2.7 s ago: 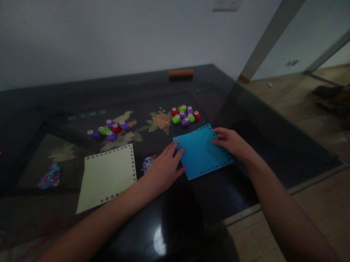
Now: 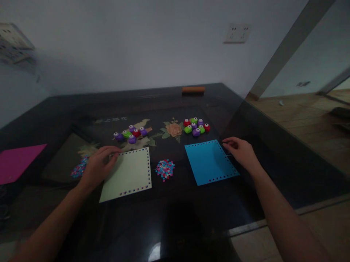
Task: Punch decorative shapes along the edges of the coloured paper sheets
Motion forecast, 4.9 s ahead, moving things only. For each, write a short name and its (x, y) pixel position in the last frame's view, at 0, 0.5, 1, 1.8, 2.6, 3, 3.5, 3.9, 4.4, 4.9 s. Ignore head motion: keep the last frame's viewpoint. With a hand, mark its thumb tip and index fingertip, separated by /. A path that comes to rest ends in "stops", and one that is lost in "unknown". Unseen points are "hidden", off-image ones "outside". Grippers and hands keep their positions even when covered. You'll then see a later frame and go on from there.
pale green paper sheet: (129, 172) (129, 172) (129, 172) (127, 172) (126, 171) (123, 167) (133, 158) (134, 158) (132, 159) (134, 168)
left hand: (118, 153)/(122, 152) (116, 156)/(120, 149) (120, 161)/(123, 151) (124, 168)/(122, 153) (116, 160)/(114, 151) (112, 154)/(114, 153) (127, 171)/(126, 179) (130, 176)/(129, 182) (132, 179)/(132, 181) (133, 186)/(136, 187)
right hand: (224, 144)/(223, 142) (194, 143)/(191, 140) (140, 158)/(142, 146) (142, 164)/(142, 149) (144, 155)/(143, 152) (140, 149)/(142, 149) (146, 136)/(149, 137) (145, 136)/(149, 137) (143, 137)/(148, 138) (148, 127)/(150, 134)

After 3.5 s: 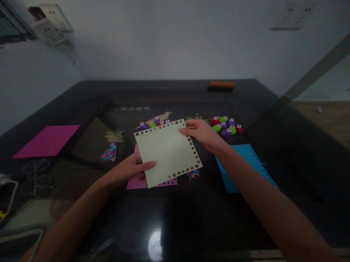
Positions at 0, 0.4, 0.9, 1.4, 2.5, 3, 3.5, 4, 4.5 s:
pale green paper sheet: (167, 152) (167, 152) (167, 153) (168, 163) (172, 167) (173, 166) (169, 153) (170, 138) (174, 139)
purple craft punch: (168, 122) (168, 122) (168, 122) (168, 122) (168, 122) (176, 131) (188, 143) (204, 160) (205, 162)
left hand: (157, 164)/(154, 172) (159, 169)/(156, 174) (161, 173)/(159, 174) (162, 181)/(162, 181) (164, 186)/(164, 186) (165, 186)/(164, 185) (166, 177)/(167, 175) (176, 161)/(172, 170) (182, 161)/(181, 171)
right hand: (178, 130)/(181, 131) (178, 130)/(181, 132) (177, 131)/(181, 132) (182, 121)/(182, 128) unknown

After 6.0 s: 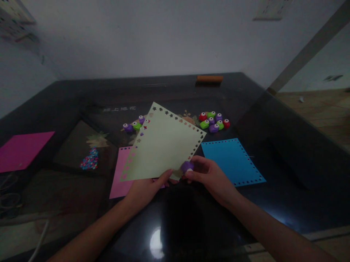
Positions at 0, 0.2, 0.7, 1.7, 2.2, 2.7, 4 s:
left hand: (171, 171)/(173, 185) (171, 172)/(172, 184) (171, 173)/(173, 183) (171, 171)/(171, 184) (171, 174)/(173, 184) (172, 173)/(170, 178) (169, 174)/(171, 179)

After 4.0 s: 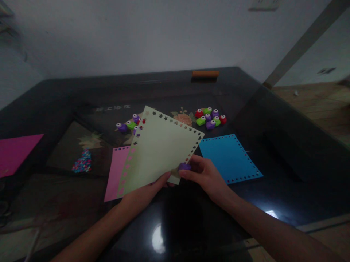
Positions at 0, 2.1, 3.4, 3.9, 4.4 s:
pale green paper sheet: (160, 148) (154, 149) (151, 148) (162, 139) (167, 144)
purple craft punch: (185, 168) (181, 168) (179, 164) (187, 156) (190, 155)
left hand: (166, 173)/(168, 178) (169, 172)/(167, 174) (168, 168)/(170, 178) (177, 163)/(181, 161) (181, 163)/(180, 161)
right hand: (178, 174)/(176, 163) (172, 174)/(176, 165) (177, 170)/(187, 142) (187, 161)/(185, 153) (190, 159)/(189, 152)

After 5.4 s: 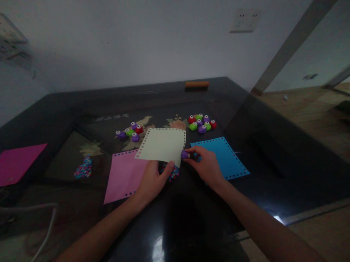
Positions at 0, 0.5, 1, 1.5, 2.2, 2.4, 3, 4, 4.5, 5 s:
pale green paper sheet: (163, 145) (165, 142) (163, 140) (161, 139) (157, 132) (158, 132) (162, 134) (184, 141) (196, 152) (200, 147)
purple craft punch: (185, 155) (179, 160) (181, 155) (185, 150) (195, 119) (187, 118) (186, 120) (188, 120) stops
left hand: (172, 160)/(174, 157) (169, 156)/(171, 153) (164, 152)/(167, 145) (159, 153)/(161, 144) (157, 151)/(156, 142) (156, 151)/(156, 145) (158, 152)/(158, 142) (175, 159)/(176, 154) (186, 170)/(188, 166) (180, 168)/(183, 176)
right hand: (185, 159)/(184, 153) (181, 165)/(177, 157) (183, 159)/(179, 151) (185, 154)/(183, 145) (192, 121)/(190, 115) (186, 120)/(183, 117) (184, 122)/(186, 119) (214, 143)/(210, 142) (214, 146)/(214, 142) (219, 143)/(219, 139)

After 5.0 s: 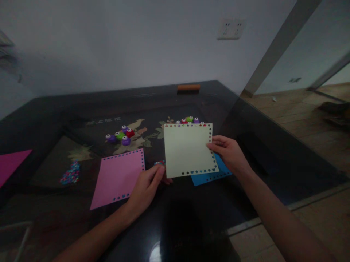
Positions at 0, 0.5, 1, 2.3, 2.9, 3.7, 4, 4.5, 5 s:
pale green paper sheet: (189, 149) (212, 152) (209, 159) (208, 160) stops
left hand: (168, 171)/(171, 178) (188, 186)/(195, 184) (186, 184)/(194, 175) (187, 186)/(194, 173) (187, 186)/(194, 174) (187, 185)/(195, 173) (186, 184)/(196, 173) (111, 155)/(118, 152) (109, 163)/(113, 153)
right hand: (206, 145)/(207, 141) (224, 145)/(226, 139) (220, 150)/(220, 144) (221, 149)/(222, 142) (221, 152)/(219, 146) (221, 150)/(219, 146) (221, 149)/(220, 145) (220, 146)/(220, 145) (167, 152)/(164, 148)

